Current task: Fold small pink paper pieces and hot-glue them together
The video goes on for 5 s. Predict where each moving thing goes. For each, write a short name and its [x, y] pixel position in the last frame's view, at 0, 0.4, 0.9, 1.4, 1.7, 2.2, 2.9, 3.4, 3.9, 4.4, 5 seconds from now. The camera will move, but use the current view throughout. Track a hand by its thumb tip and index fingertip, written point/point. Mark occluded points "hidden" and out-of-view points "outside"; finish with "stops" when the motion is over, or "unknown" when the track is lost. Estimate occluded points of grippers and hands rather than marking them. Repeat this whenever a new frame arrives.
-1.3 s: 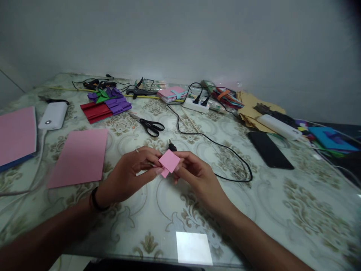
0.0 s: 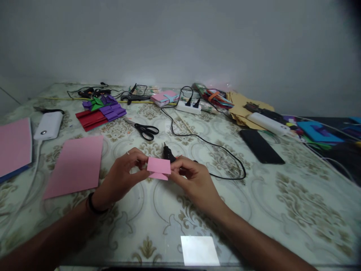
small folded pink paper piece: [159, 168] [154, 167] [126, 128] [112, 128] stops
pink paper sheet: [76, 166] [76, 166] [76, 166] [76, 166] [76, 166] [77, 168] [99, 172] [147, 193] [149, 200] [159, 212] [147, 187]
black hot glue gun: [168, 154] [168, 154] [168, 154] [168, 154] [168, 154] [172, 161] [200, 140] [203, 143] stops
left hand: [151, 170]/[152, 168] [149, 168]/[142, 172] [124, 127]/[123, 125] [101, 128]/[99, 124] [92, 148]/[88, 133] [90, 141]/[89, 136] [102, 137]/[95, 137] [136, 154]/[134, 158] [136, 160]/[136, 167] [141, 166]/[146, 164] [142, 167]/[145, 157]
right hand: [166, 171]/[166, 175] [165, 168]/[166, 171] [162, 171]/[160, 176] [157, 181]/[153, 185] [154, 185]/[150, 189] [182, 169]/[179, 159] [204, 145]/[205, 136] [170, 168]/[162, 147] [169, 183]/[159, 192] [165, 210]/[155, 205] [158, 189]/[159, 189]

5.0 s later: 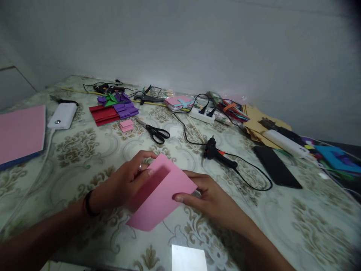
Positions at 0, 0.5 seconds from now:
pink paper sheet: [159, 193] [165, 198]
left hand: [153, 170]/[157, 160] [162, 187]/[155, 191]
right hand: [172, 196]/[171, 197] [170, 191]/[178, 197]

